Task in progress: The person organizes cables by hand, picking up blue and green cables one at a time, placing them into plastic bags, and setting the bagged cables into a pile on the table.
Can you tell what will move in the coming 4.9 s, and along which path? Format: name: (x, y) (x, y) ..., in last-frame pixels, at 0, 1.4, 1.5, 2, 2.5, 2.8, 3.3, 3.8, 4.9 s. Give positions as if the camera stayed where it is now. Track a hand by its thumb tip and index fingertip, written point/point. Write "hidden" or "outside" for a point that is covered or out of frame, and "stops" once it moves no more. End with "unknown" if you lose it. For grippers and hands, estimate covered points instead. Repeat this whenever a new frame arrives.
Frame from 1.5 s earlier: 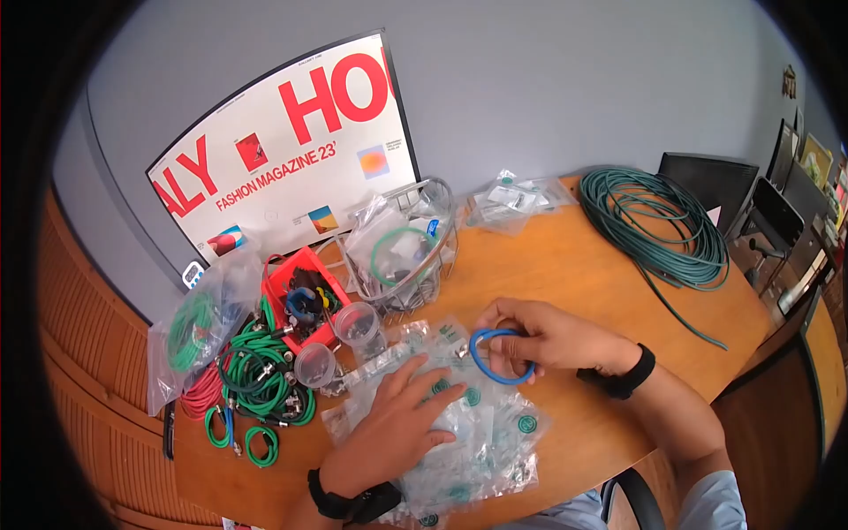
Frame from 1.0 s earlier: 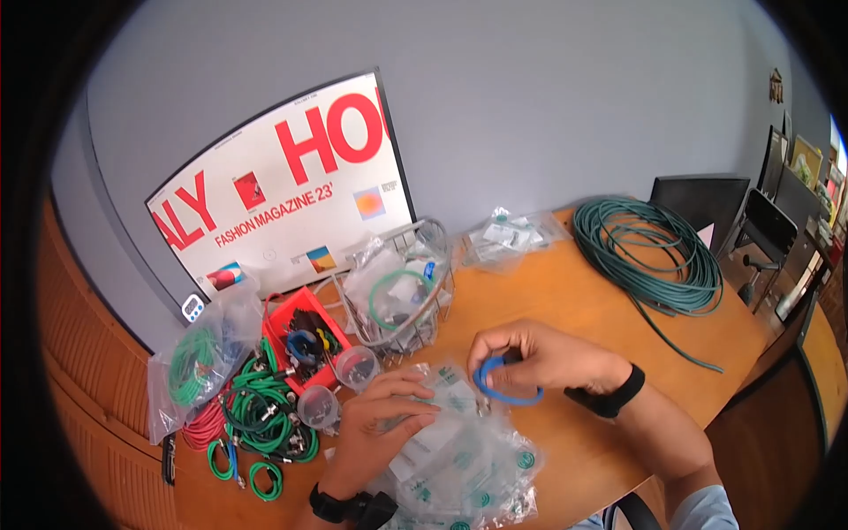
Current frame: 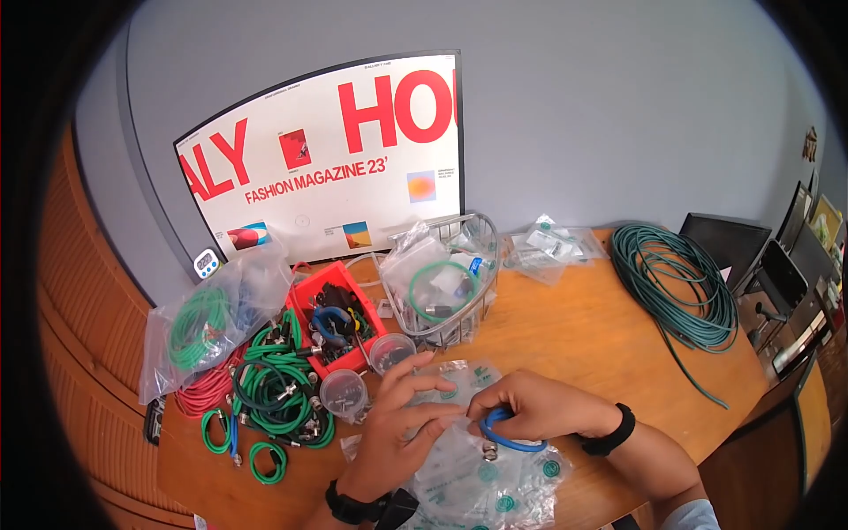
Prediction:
coiled blue cable: (513, 431) (525, 368) (520, 366) (521, 383) (510, 390) (463, 402) (453, 420) (441, 403) (588, 363)
clear plastic bag with white label: (453, 444) (450, 399) (449, 399) (456, 402) (459, 385) (451, 385) (451, 400) (432, 387) (585, 377)
left hand: (449, 423)/(461, 410) (434, 413)/(435, 401) (432, 414)/(435, 401) (435, 416)/(436, 405) (418, 389)/(451, 392) (423, 394)/(450, 383) (432, 409)/(457, 393) (421, 392)/(436, 371) (408, 384)/(428, 400)
right hand: (482, 436)/(475, 431) (524, 350)/(520, 335) (520, 349)/(519, 335) (517, 364)/(513, 353) (505, 380)/(502, 361) (490, 399)/(479, 372) (493, 409)/(466, 384) (476, 405)/(465, 346) (460, 448)/(494, 420)

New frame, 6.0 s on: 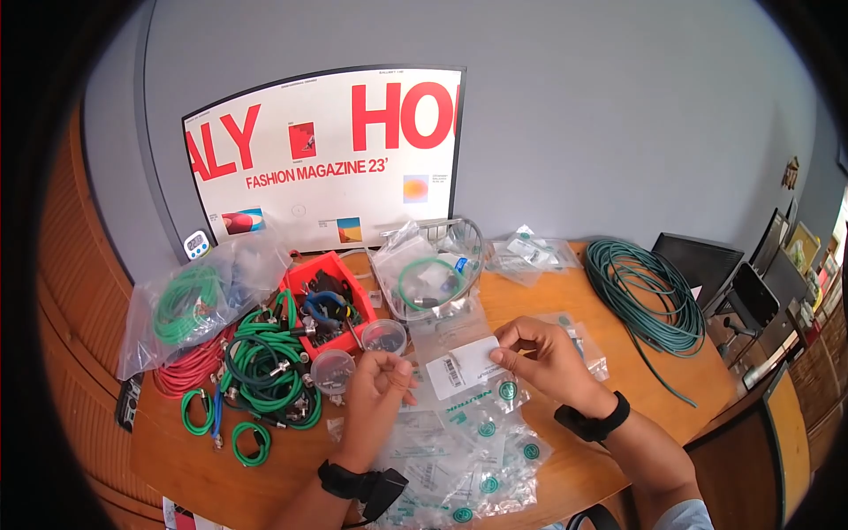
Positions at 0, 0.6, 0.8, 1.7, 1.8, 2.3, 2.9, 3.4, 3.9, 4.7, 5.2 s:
clear plastic bag with barcode label: (462, 367) (457, 374) (455, 375) (450, 379) (447, 378) (454, 384) (438, 398) (439, 394) (440, 390) (436, 381) (433, 383)
coiled dark green cable: (253, 362) (253, 362) (253, 362) (253, 362) (253, 362) (253, 362) (253, 362) (255, 369) (300, 282) (497, 373) (469, 366)
left hand: (405, 363)/(407, 364) (431, 390)/(415, 360) (432, 396)/(424, 381) (423, 383)/(417, 391) (421, 378)/(413, 387) (417, 372)/(426, 387) (401, 365)/(420, 375) (411, 379)/(415, 373) (395, 363)/(412, 376) (391, 362)/(404, 381) (404, 368)/(420, 370)
right hand: (494, 357)/(499, 357) (484, 362)/(489, 351) (483, 366)/(488, 358) (483, 366)/(480, 324) (479, 372)/(476, 313) (473, 404)/(458, 312) (329, 326)/(297, 321) (243, 340)/(236, 336) (313, 249)/(314, 239) (502, 347)/(488, 335) (483, 354)/(467, 333)

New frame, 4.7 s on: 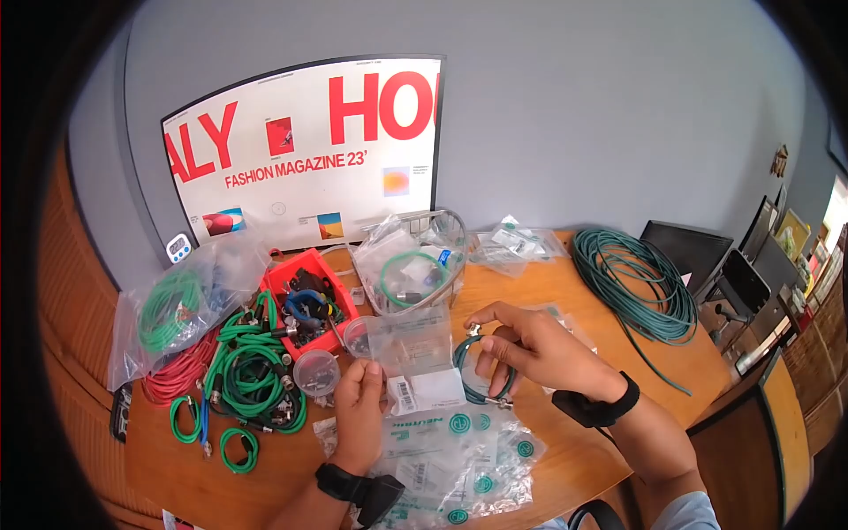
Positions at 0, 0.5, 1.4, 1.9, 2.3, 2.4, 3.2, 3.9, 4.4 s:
clear plastic bag with barcode label: (421, 379) (419, 381) (435, 399) (507, 352) (558, 336) stops
coiled dark green cable: (484, 368) (455, 362) (419, 386) (487, 343) (555, 337) stops
left hand: (374, 361)/(388, 380) (388, 366)/(405, 368) (420, 389)/(427, 361) (424, 390)/(437, 374) (432, 399)/(447, 391) (434, 403)/(450, 402) (439, 422)/(447, 414) (440, 426)/(437, 408) (442, 420)/(452, 408)
right hand: (488, 342)/(472, 329) (468, 350)/(451, 328) (455, 392)/(450, 374) (519, 321)/(510, 319) (595, 302)/(586, 295) (593, 282)/(581, 270) (259, 373)/(248, 357) (271, 403)/(255, 383) (253, 359)/(252, 344)

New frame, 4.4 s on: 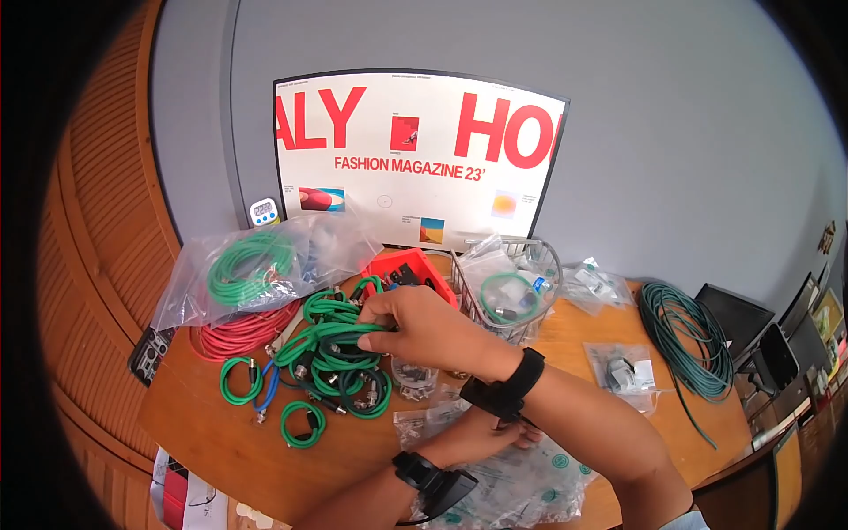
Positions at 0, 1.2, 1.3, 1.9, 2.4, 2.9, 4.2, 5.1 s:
coiled dark green cable: (347, 352) (355, 381) stops
coiled bright green cable: (347, 342) (606, 322) (597, 342) (575, 389) (552, 391) (570, 402) (574, 357) (572, 411)
clear plastic bag with green logo: hidden hidden (527, 419) (534, 412) (522, 399) (538, 392) (534, 415) (546, 405)
left hand: (526, 428)/(535, 419) (524, 467)/(542, 420) (522, 469)/(541, 421) (530, 414)/(537, 397) (508, 393)/(506, 389) (520, 406)/(525, 395) (505, 412)/(511, 401) (517, 405)/(523, 400)
right hand: (367, 338)/(367, 323) (616, 292)/(598, 305) (608, 317)/(596, 324) (556, 381)/(560, 388) (549, 385)/(555, 378) (574, 386)/(565, 381) (587, 343)/(577, 341) (573, 385)/(565, 369)

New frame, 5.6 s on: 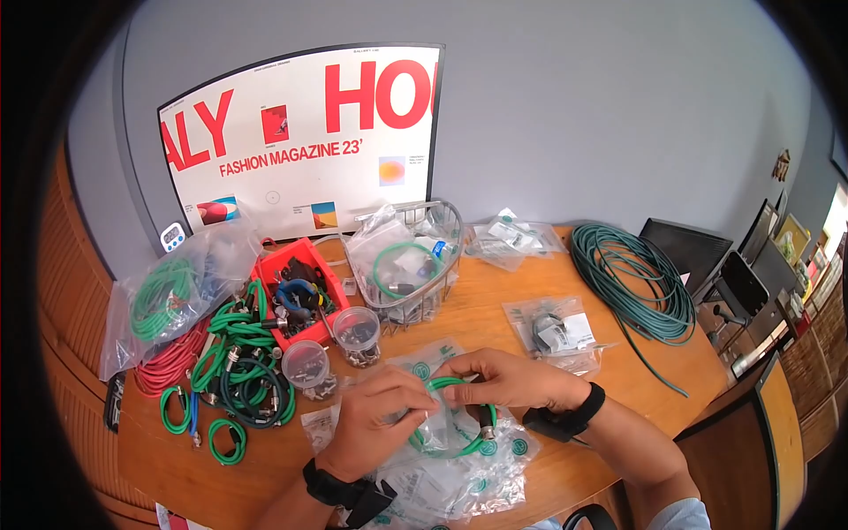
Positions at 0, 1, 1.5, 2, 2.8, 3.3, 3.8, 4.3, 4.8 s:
coiled bright green cable: (452, 417) (437, 366) (415, 375) (424, 358) (555, 314) (553, 323) stops
clear plastic bag with green logo: (435, 397) (413, 346) (402, 354) (416, 340) (551, 309) (548, 318) stops
clear plastic bag with white label: hidden hidden hidden hidden (449, 409) (449, 409) (428, 404) (441, 375) (419, 358)
left hand: (424, 412)/(428, 404) (407, 378)/(414, 349) (369, 352)/(418, 347) (417, 385)/(426, 363) (443, 421)/(457, 411) (444, 438)/(453, 400) (412, 387)/(412, 362) (420, 394)/(409, 357) (399, 374)/(401, 377)
right hand: (449, 396)/(437, 397) (460, 358)/(447, 335) (460, 364)/(441, 328) (463, 358)/(452, 336) (587, 309)/(579, 310) (503, 377)/(501, 362) (468, 379)/(463, 357) (464, 326)/(461, 319) (474, 343)/(452, 318)

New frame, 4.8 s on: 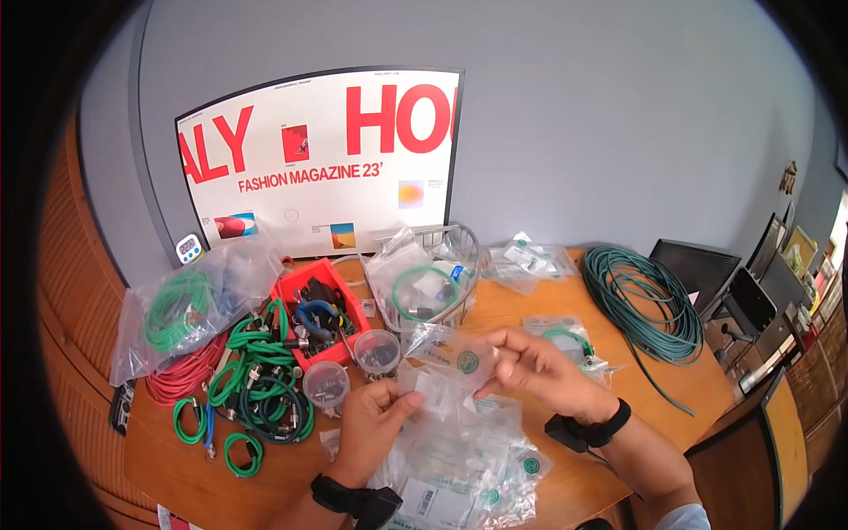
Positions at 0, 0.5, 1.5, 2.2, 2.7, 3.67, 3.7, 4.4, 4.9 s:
clear plastic bag with white label: (444, 384) (449, 383) (395, 413) (428, 390) (430, 370) (437, 371) (436, 370) (425, 379) (438, 380)
coiled bright green cable: hidden hidden (240, 339) (336, 283) (504, 357) (450, 394) (448, 395) (428, 409) (439, 408)
left hand: (420, 396)/(421, 399) (423, 400)/(426, 406) (416, 394)/(417, 388) (408, 385)/(424, 397) (390, 377)/(414, 385) (416, 396)/(419, 378) (416, 394)/(420, 377) (419, 398)/(422, 370) (424, 403)/(428, 378)
right hand: (494, 370)/(473, 345) (477, 390)/(457, 338) (243, 344)/(250, 328) (362, 258)/(347, 269) (516, 334)/(502, 339) (467, 375)/(454, 367) (467, 378)/(453, 367) (471, 364)/(478, 339) (469, 383)/(459, 343)

